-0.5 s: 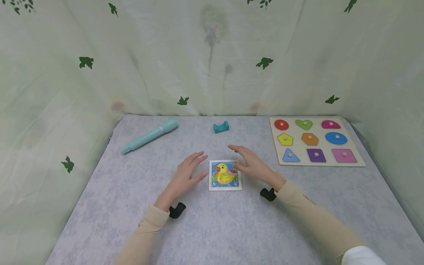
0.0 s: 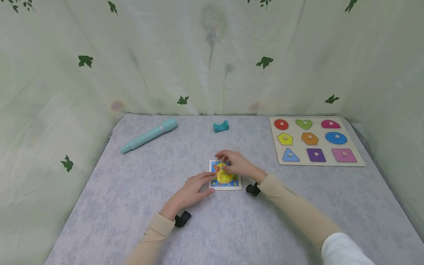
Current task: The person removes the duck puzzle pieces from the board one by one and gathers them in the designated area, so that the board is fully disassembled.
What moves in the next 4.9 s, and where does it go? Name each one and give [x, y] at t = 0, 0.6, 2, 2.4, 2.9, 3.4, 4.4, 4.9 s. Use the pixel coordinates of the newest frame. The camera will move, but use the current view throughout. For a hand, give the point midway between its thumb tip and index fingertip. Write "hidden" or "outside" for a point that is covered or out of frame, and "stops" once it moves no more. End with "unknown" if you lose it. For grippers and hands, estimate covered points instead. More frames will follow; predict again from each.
blue puzzle piece with orange duck beak: [216, 166] [216, 166] [215, 165] [219, 161] [248, 160] [246, 162] hidden hidden
right hand: [213, 162] [212, 166] [208, 164] [214, 158] [241, 156] [240, 158] [217, 168] [218, 168]

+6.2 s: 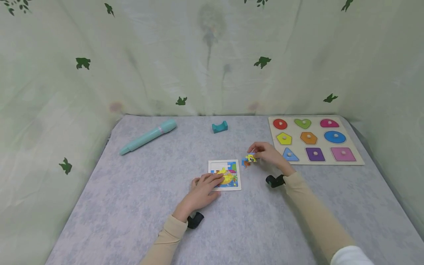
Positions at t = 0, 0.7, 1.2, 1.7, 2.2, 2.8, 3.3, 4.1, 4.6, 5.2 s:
blue and green corner puzzle piece: [232, 166] [232, 166] [232, 166] [232, 166] [233, 167] [232, 165] [262, 157] [265, 162] stops
right hand: [244, 154] [249, 159] [242, 159] [225, 169] [226, 171] [226, 162] [256, 155] [260, 160] [248, 161] [228, 173]

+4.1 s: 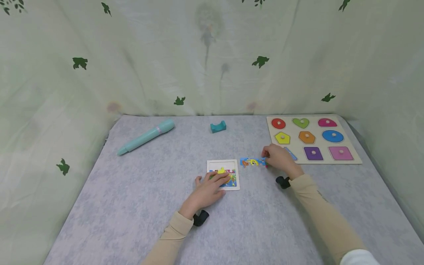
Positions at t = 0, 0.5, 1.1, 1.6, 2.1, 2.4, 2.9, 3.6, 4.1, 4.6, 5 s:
pink and yellow duck tail puzzle piece: [232, 174] [232, 174] [232, 174] [232, 174] [231, 173] [243, 170] [267, 173] stops
right hand: [259, 159] [247, 161] [227, 173] [226, 173] [224, 171] [237, 167] [261, 170] [259, 171] [252, 168] [224, 172] [218, 174]

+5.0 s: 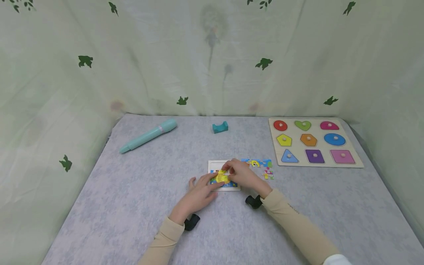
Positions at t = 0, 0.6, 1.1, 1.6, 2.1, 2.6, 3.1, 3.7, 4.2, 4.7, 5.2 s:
yellow duck body puzzle piece: [223, 175] [223, 175] [223, 173] [242, 169] [256, 172] stops
blue and yellow duck chest puzzle piece: [214, 172] [214, 172] [214, 172] [214, 172] [214, 172] [214, 172] [214, 172] [214, 172] [215, 174] [216, 173] [242, 169]
right hand: [219, 174] [217, 172] [216, 172] [236, 166] [251, 168] [250, 170] [242, 168] [214, 173] [210, 172] [212, 170] [235, 165]

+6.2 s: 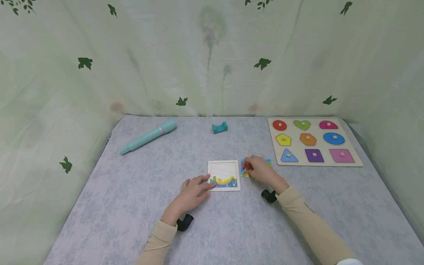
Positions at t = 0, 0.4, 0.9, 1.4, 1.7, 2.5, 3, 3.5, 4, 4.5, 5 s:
blue corner puzzle piece with yellow edge: [233, 183] [233, 183] [233, 183] [231, 182] [231, 182] [267, 183] [270, 185] stops
left hand: [206, 189] [209, 188] [218, 192] [218, 192] [218, 191] [218, 191] [218, 191] [218, 191] [210, 191] stops
right hand: [237, 171] [233, 174] [225, 180] [226, 181] [226, 180] [260, 179] [263, 182] [263, 183] [246, 181] [223, 181] [219, 182]

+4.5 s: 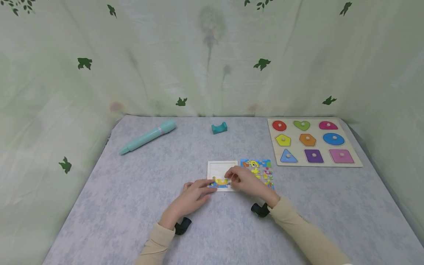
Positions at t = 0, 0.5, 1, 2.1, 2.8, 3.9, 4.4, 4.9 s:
yellow and blue duck belly puzzle piece: [223, 183] [223, 183] [223, 182] [256, 183] stops
right hand: [223, 181] [218, 182] [217, 181] [249, 179] [248, 184] [211, 181] stops

